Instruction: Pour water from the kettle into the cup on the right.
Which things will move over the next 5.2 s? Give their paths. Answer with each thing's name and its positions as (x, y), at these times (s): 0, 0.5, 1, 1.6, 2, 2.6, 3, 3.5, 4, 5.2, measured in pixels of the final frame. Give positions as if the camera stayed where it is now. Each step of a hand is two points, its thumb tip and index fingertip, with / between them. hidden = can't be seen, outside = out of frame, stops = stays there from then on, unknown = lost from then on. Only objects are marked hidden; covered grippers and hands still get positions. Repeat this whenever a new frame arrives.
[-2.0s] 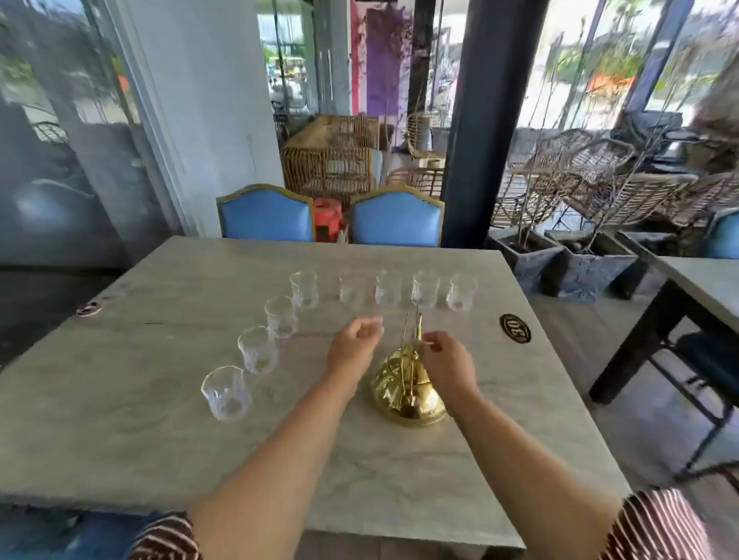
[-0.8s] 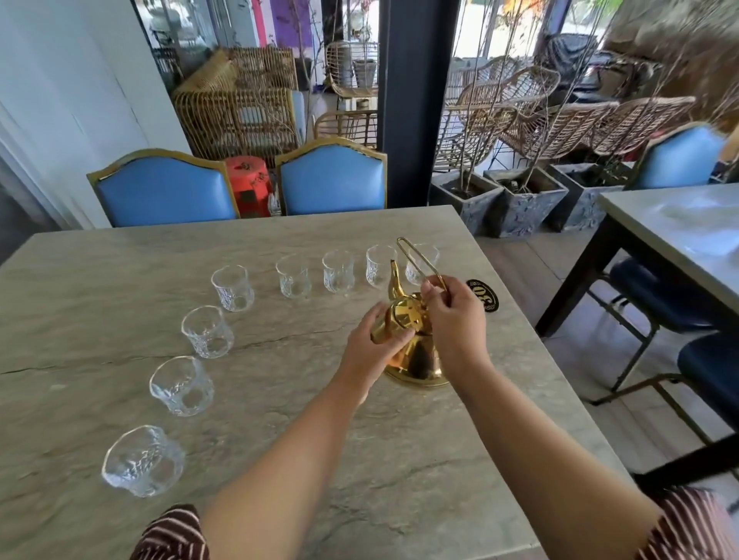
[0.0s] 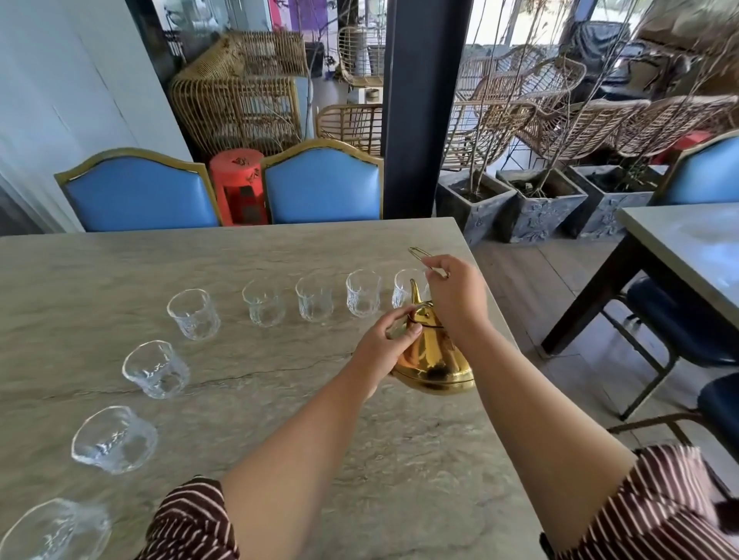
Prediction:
golden kettle: (432, 350) (438, 346) (436, 349) (436, 350) (439, 349) (436, 359) (416, 356) (389, 349) stops
left hand: (421, 326)/(418, 306) (425, 321)/(418, 304) (422, 323)/(416, 308) (422, 323)/(415, 309) (423, 323)/(417, 309) (426, 334)/(420, 313) (405, 334)/(397, 307) (376, 328)/(369, 308) stops
right hand: (436, 269)/(428, 256) (435, 264)/(427, 254) (432, 266)/(423, 257) (431, 265)/(424, 257) (434, 263)/(425, 256) (444, 281)/(436, 270) (417, 281)/(415, 278) (376, 266)/(373, 264) (372, 263)/(369, 263) (370, 261)/(367, 262)

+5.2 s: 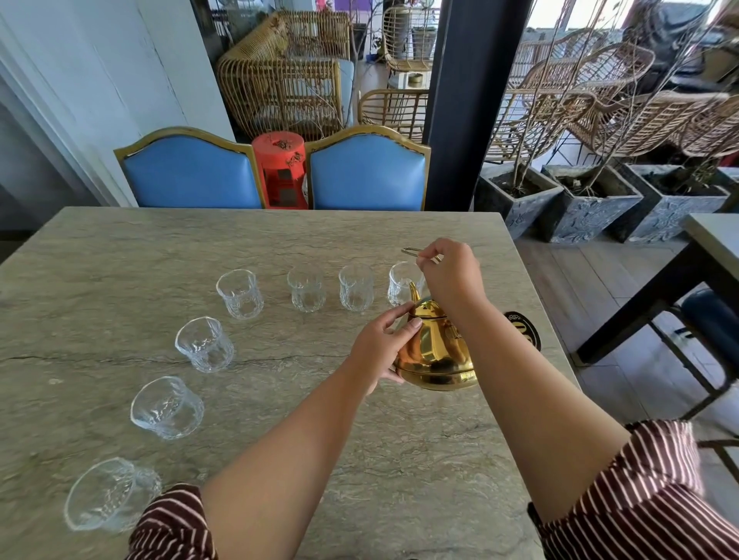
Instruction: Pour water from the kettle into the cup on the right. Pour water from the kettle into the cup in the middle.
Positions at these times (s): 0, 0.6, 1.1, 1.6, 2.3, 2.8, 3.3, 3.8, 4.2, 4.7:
golden kettle: (435, 346) (433, 354) (408, 345) (387, 345) (387, 346) (389, 344) (388, 342) (383, 348) (369, 347) (339, 339)
left hand: (421, 321)/(414, 304) (422, 329)/(415, 304) (398, 329)/(382, 298) (376, 328)/(362, 304) (374, 327)/(361, 305) (377, 325)/(366, 303) (376, 325)/(364, 303) (373, 332)/(361, 303) (361, 333)/(347, 301) (327, 326)/(311, 301)
right hand: (425, 255)/(421, 256) (437, 267)/(432, 267) (398, 262)/(395, 262) (367, 257)/(363, 258) (366, 255)/(362, 258) (368, 250)/(365, 253) (366, 251)/(363, 254) (372, 262)/(369, 264) (359, 268)/(356, 270) (310, 256)/(308, 259)

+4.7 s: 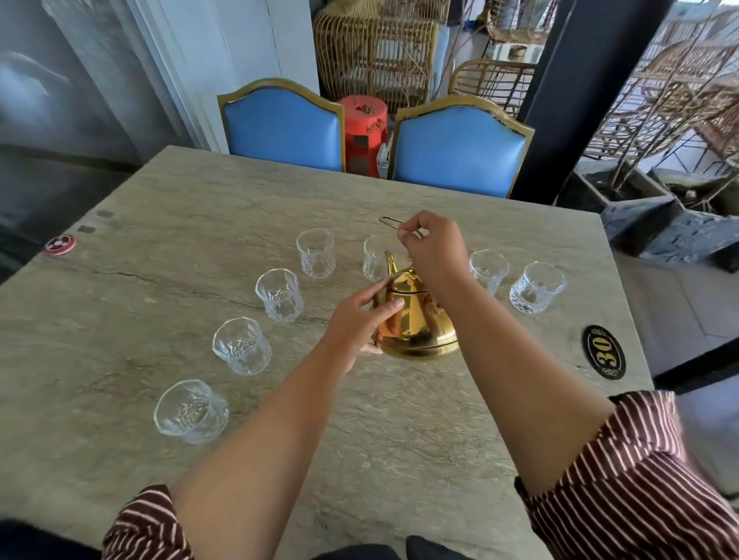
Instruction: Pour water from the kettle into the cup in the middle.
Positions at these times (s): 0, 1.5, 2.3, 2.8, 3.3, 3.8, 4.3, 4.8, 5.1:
golden kettle: (416, 316) (414, 314) (411, 314) (409, 315) (388, 318) (350, 304) (347, 303) (350, 299) (352, 299)
left hand: (406, 301)/(390, 273) (400, 295)/(388, 272) (399, 296)/(387, 274) (397, 296)/(385, 271) (383, 305)/(364, 267) (338, 290)/(324, 261) (332, 287)/(320, 263) (335, 282)/(321, 260) (336, 282)/(324, 261)
right hand: (404, 227)/(400, 230) (398, 219)/(395, 223) (393, 217)/(390, 221) (392, 219)/(391, 224) (384, 239)/(380, 242) (323, 219)/(319, 224) (314, 218)/(311, 222) stops

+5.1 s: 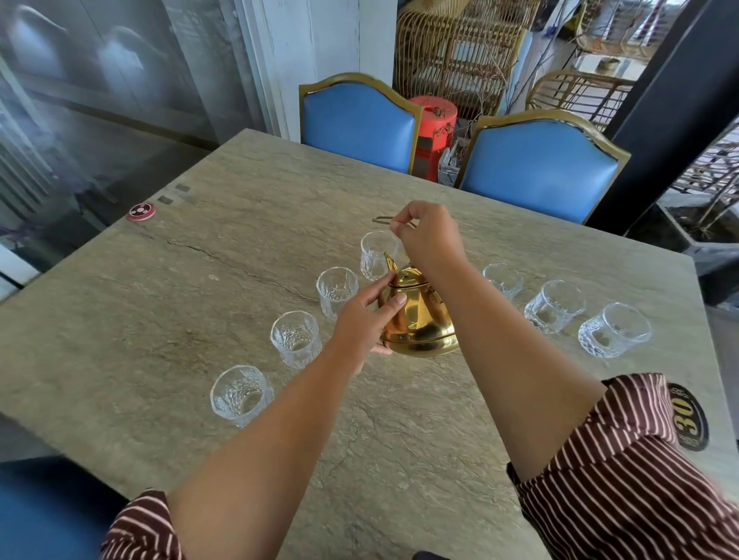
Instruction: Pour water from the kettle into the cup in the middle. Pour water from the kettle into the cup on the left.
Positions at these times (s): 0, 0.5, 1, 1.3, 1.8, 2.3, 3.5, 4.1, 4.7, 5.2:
golden kettle: (418, 314) (420, 315) (421, 314) (420, 314) (420, 314) (418, 324) (391, 359) (390, 362) (386, 362) (382, 372)
left hand: (405, 294)/(393, 268) (406, 294)/(394, 268) (407, 294)/(392, 271) (406, 294)/(392, 271) (407, 292)/(393, 270) (408, 306)/(393, 273) (378, 339)/(359, 308) (377, 342)/(358, 313) (372, 341)/(356, 314) (370, 351)/(353, 317)
right hand: (395, 220)/(392, 224) (395, 219)/(394, 223) (394, 217)/(392, 221) (393, 217)/(391, 222) (394, 218)/(389, 222) (405, 236)/(401, 240) (342, 265)/(342, 271) (341, 264)/(340, 269) (340, 260)/(335, 266) (345, 268)/(343, 274)

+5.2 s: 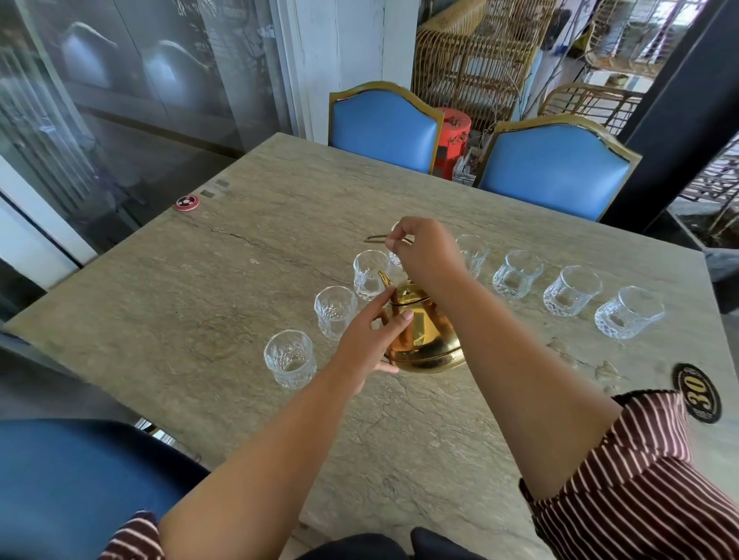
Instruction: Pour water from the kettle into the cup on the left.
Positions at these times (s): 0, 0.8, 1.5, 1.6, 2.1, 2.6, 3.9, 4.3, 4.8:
golden kettle: (423, 330) (429, 371) (416, 375) (414, 373) (415, 371) (413, 372) (400, 428) (365, 452) (356, 450)
left hand: (413, 311)/(393, 286) (418, 356)/(388, 318) (399, 356)/(375, 327) (399, 354)/(374, 326) (399, 352)/(376, 325) (397, 352)/(375, 327) (391, 413)/(362, 362) (350, 431)/(326, 389) (338, 431)/(317, 389)
right hand: (393, 237)/(390, 243) (395, 279)/(394, 286) (357, 284)/(358, 288) (356, 282)/(357, 286) (358, 280)/(358, 285) (351, 280)/(352, 284) (356, 326)/(356, 333) (303, 346)/(303, 358) (283, 343)/(287, 351)

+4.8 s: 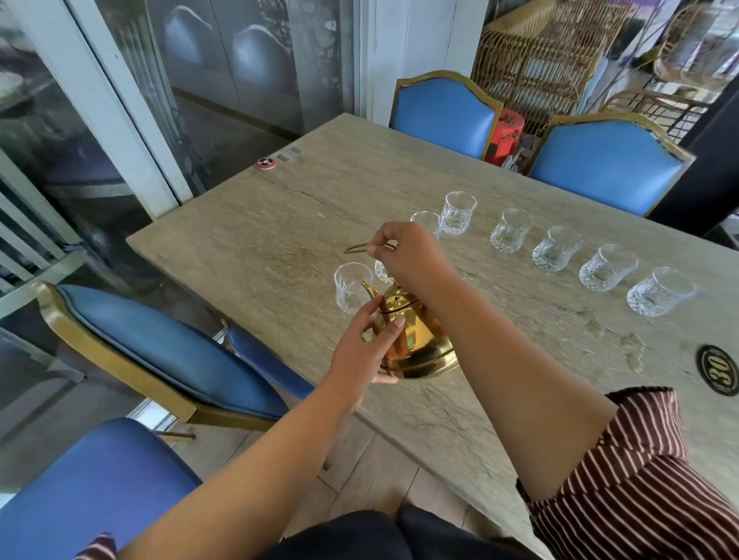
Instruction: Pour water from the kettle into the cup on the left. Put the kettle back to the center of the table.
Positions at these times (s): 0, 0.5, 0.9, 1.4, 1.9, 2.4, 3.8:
golden kettle: (413, 336) (410, 337) (408, 334) (407, 334) (405, 333) (402, 359) (542, 339)
left hand: (402, 318)/(383, 295) (399, 318)/(381, 296) (396, 315)/(380, 294) (395, 315)/(379, 296) (392, 315)/(377, 295) (392, 344)/(380, 306) (532, 319)/(529, 320)
right hand: (370, 245)/(371, 252) (366, 246)/(367, 253) (361, 242)/(364, 249) (356, 242)/(359, 248) (355, 240)/(359, 245) (386, 273)/(389, 271) (557, 294)/(559, 298)

